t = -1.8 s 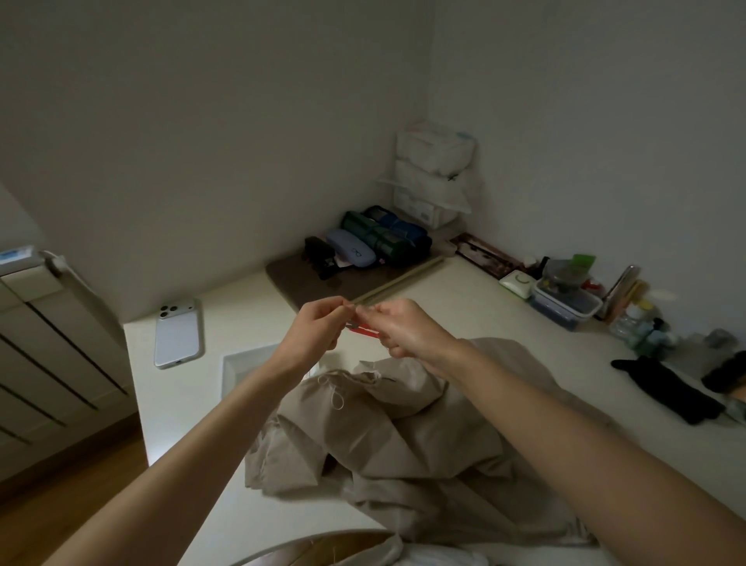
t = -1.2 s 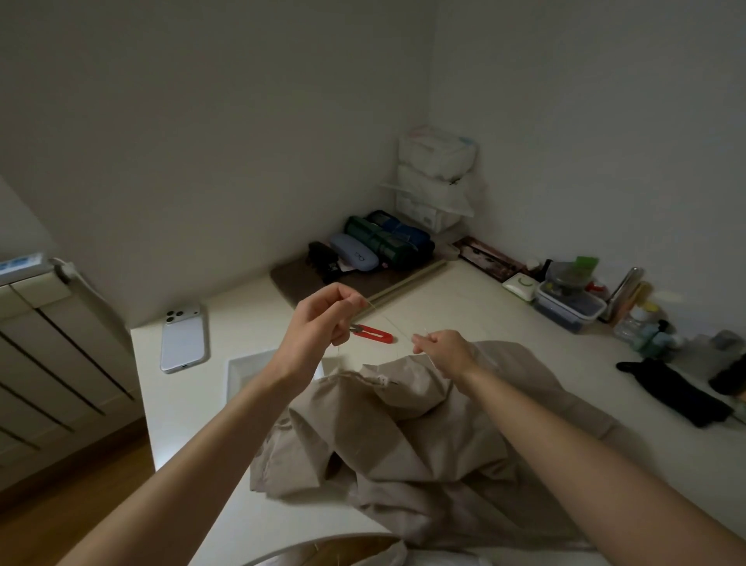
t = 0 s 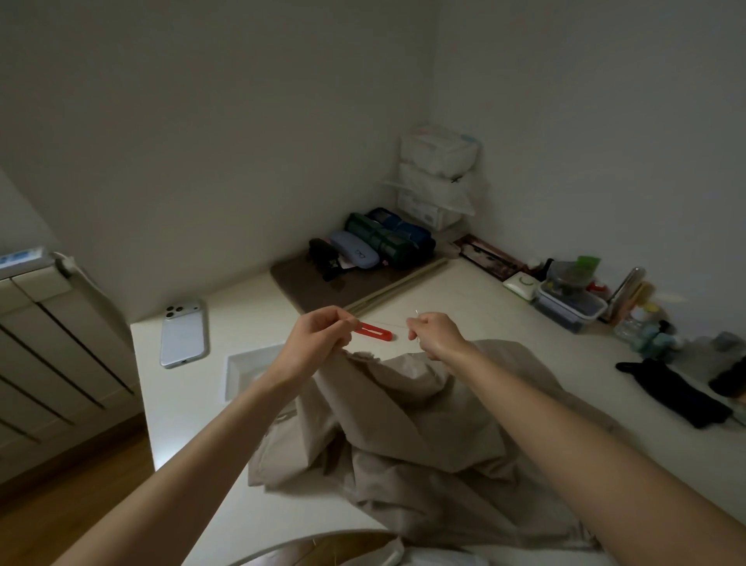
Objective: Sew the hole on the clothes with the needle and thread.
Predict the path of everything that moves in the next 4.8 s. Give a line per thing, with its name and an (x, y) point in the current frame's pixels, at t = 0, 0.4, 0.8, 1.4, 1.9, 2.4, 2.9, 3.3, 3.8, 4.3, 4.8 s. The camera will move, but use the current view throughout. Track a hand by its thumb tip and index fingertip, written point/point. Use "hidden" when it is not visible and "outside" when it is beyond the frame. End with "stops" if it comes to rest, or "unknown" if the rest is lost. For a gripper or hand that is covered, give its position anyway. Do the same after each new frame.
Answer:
sewing needle with white thread: (416, 314) (406, 315) (358, 343) (372, 355) (365, 371) (371, 362) (373, 367) (380, 364) (368, 356) (366, 361) (366, 362)
left hand: (354, 322)/(362, 330) (350, 317)/(354, 327) (344, 313)/(348, 322) (355, 331)/(365, 358) (353, 370)/(343, 373) (350, 366)/(350, 365) (350, 360)/(354, 358) (355, 365)/(358, 370) (359, 364)/(361, 368) (355, 356)/(359, 364) (354, 357)/(356, 365)
right hand: (412, 322)/(412, 335) (386, 309)/(391, 322) (352, 352)/(353, 351) (368, 357)/(373, 365) (366, 377)/(372, 380) (379, 359)/(382, 367) (378, 365)/(378, 368) (384, 353)/(384, 365) (376, 353)/(373, 353) (375, 356)/(371, 360) (374, 361)/(370, 364)

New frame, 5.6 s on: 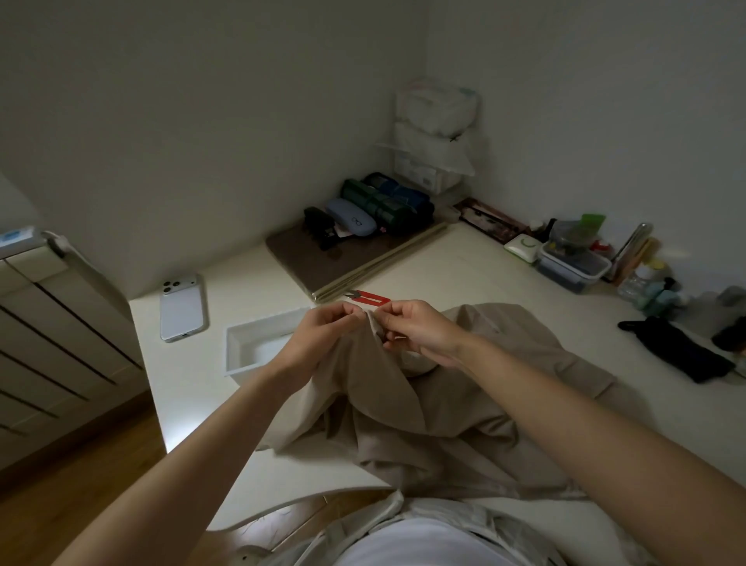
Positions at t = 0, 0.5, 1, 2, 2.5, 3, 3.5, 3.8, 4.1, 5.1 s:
sewing needle with white thread: (368, 314) (354, 305) (354, 305) (410, 286) (376, 317) (409, 348) (377, 289) (376, 309) (399, 335) (382, 289)
left hand: (365, 314)/(369, 322) (359, 311)/(368, 323) (357, 310)/(365, 321) (349, 293)/(354, 300) (350, 292)/(354, 300) (344, 289)/(350, 295) (355, 293)/(359, 303) (349, 294)/(352, 302) (346, 291)/(348, 297) (329, 285)/(341, 301)
right hand: (371, 315)/(363, 320) (362, 317)/(360, 315) (355, 310)/(353, 303) (390, 311)/(394, 310) (367, 323)/(378, 335) (401, 365)/(400, 361) (361, 306)/(362, 306) (363, 319)/(370, 327) (383, 357)/(391, 367) (369, 306)/(373, 316)

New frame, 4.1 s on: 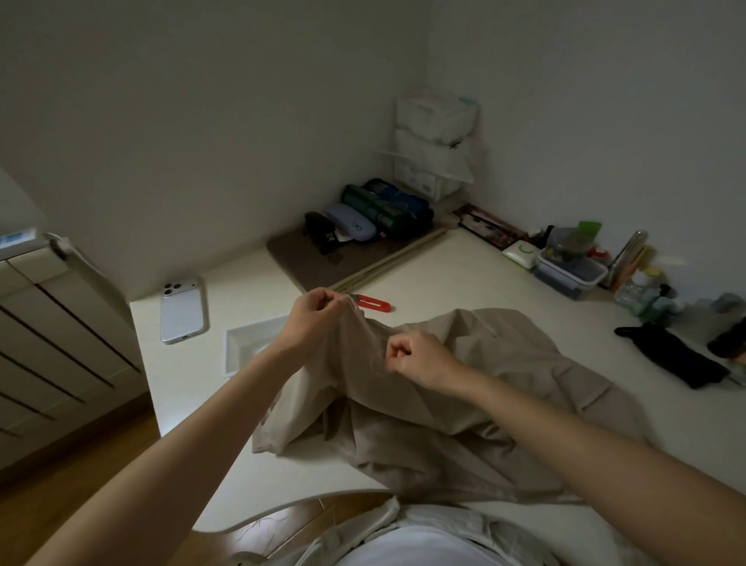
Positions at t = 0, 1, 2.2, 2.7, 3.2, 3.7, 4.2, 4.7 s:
sewing needle with white thread: (399, 338) (382, 293) (385, 317) (413, 296) (344, 318) (350, 328) (362, 316) (341, 314)
left hand: (346, 294)/(348, 300) (329, 288)/(341, 304) (346, 302)/(363, 305) (327, 299)/(320, 267) (316, 291)/(329, 267) (329, 320)/(330, 295) (319, 317)/(311, 311) (323, 313)/(317, 304)
right hand: (383, 360)/(390, 369) (369, 309)/(373, 319) (372, 325)/(373, 332) (401, 309)/(406, 319) (336, 323)/(340, 321) (357, 322)/(360, 336) (363, 318)/(367, 318) (343, 316)/(345, 322)

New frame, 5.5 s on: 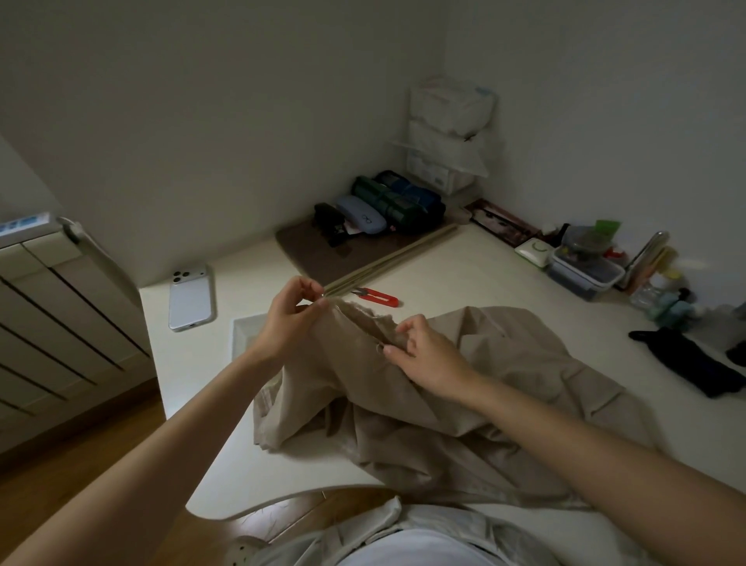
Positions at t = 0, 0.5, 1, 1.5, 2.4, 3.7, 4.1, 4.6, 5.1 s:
sewing needle with white thread: (384, 345) (354, 311) (359, 288) (350, 303) (383, 306) (416, 290) (417, 294) (458, 283) (463, 250)
left hand: (325, 294)/(325, 292) (337, 296)/(337, 293) (324, 300)/(327, 302) (333, 296)/(335, 293) (329, 299)/(329, 297) (362, 306)/(366, 291) (414, 293)/(418, 308) (371, 341)/(373, 351) (365, 395)/(357, 406)
right hand: (381, 341)/(391, 329) (357, 319)/(361, 301) (367, 284)/(364, 299) (346, 304)/(348, 304) (378, 301)/(380, 325) (412, 286)/(413, 306) (415, 288)/(416, 308) (453, 283)/(454, 300) (456, 265)/(453, 258)

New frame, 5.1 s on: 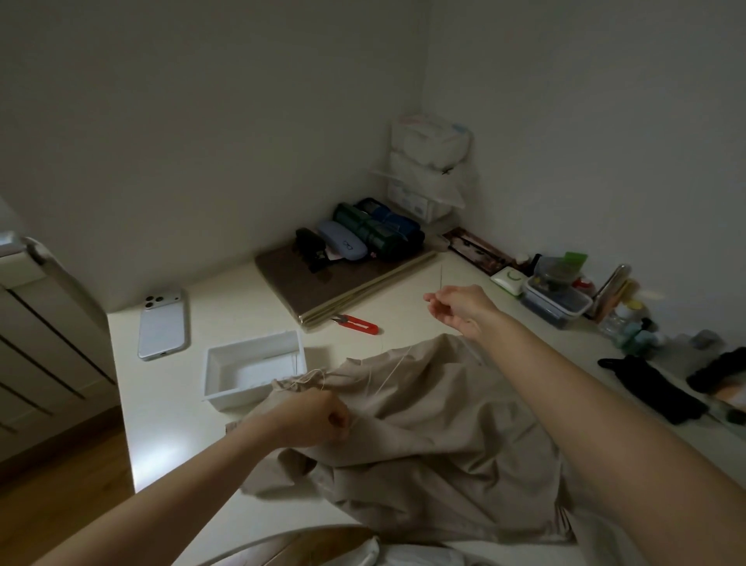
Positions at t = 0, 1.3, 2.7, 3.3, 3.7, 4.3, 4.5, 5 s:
sewing needle with white thread: (442, 281) (335, 345) (355, 352) (349, 353) (343, 349) (336, 335) (335, 318) (331, 305)
left hand: (343, 429)/(335, 441) (316, 346)/(318, 351) (327, 347)/(330, 351) (329, 348)/(333, 351) (343, 355)/(346, 359) (330, 329)/(334, 331) (346, 338)/(352, 340) (321, 321)/(327, 327)
right hand: (435, 297)/(432, 289) (341, 338)/(343, 346) (364, 348)/(359, 354) (360, 353)/(357, 357) (351, 348)/(350, 353) (343, 353)/(341, 358) (348, 342)/(350, 351) (344, 368)/(345, 374)

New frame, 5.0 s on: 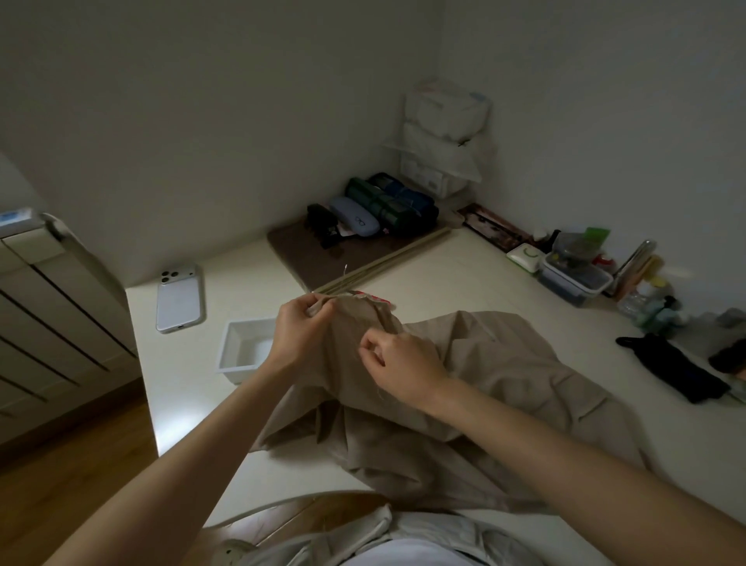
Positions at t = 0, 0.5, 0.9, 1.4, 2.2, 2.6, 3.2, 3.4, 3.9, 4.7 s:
sewing needle with white thread: (344, 278) (343, 274) (349, 297) (371, 240) (378, 246) (382, 258) (412, 285) (385, 240) (399, 240) (353, 289)
left hand: (334, 294)/(340, 300) (332, 293)/(339, 298) (356, 306)/(364, 309) (370, 306)/(380, 300) (350, 256)/(362, 272) (351, 263)/(358, 282) (357, 240)/(372, 252) (361, 258)/(371, 268) (342, 286)/(327, 286) (354, 326)/(350, 327)
right hand: (357, 341)/(358, 347) (377, 314)/(371, 294) (356, 295)/(351, 294) (367, 251)/(359, 255) (374, 255)/(362, 258) (391, 266)/(376, 270) (417, 278)/(411, 283) (383, 251)/(371, 259) (409, 244)/(393, 251) (361, 289)/(354, 300)

